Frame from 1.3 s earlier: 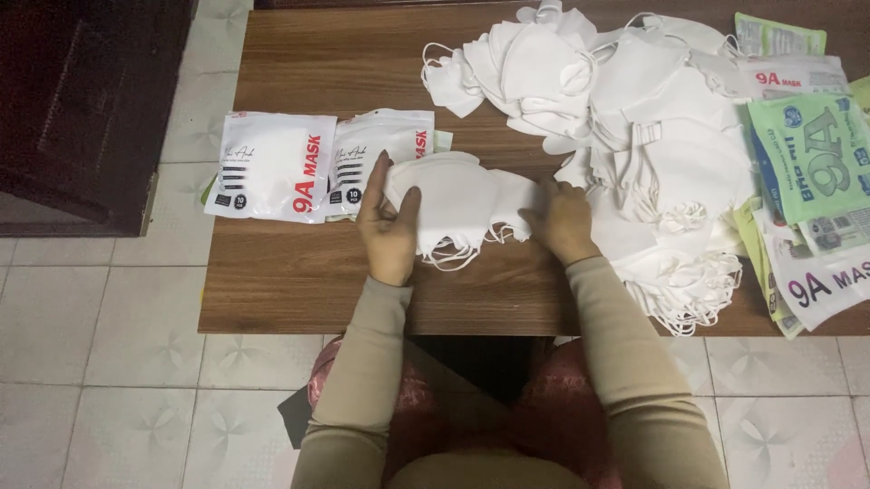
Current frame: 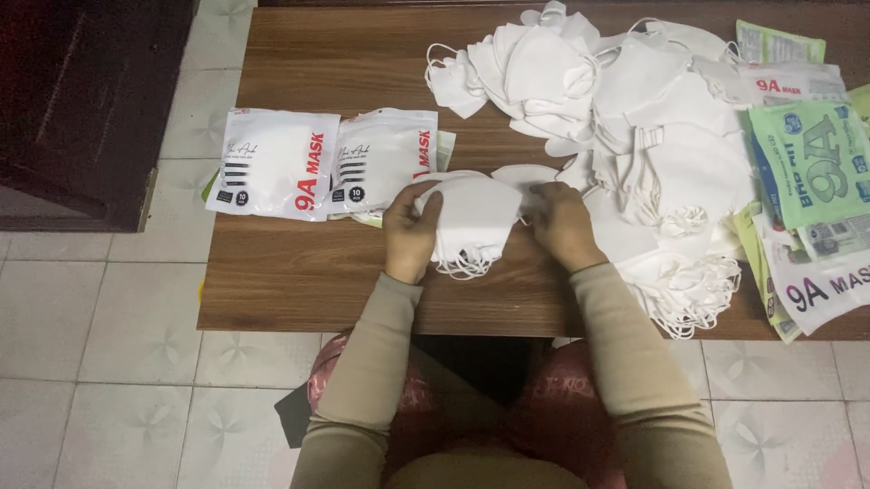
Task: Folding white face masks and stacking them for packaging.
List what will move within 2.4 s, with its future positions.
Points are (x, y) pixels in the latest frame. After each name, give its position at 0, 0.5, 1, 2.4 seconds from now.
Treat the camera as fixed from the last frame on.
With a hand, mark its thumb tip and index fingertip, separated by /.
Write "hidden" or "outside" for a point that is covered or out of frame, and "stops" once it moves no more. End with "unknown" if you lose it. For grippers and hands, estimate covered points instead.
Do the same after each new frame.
white face mask: (473, 209) (480, 222) (476, 223) (506, 231)
left hand: (438, 196)/(435, 181) (448, 203)/(450, 190) (437, 190)/(452, 193) (481, 212)/(484, 201)
right hand: (529, 212)/(533, 189) (537, 197)/(542, 189) (501, 229)/(505, 220) (652, 199)/(659, 185)

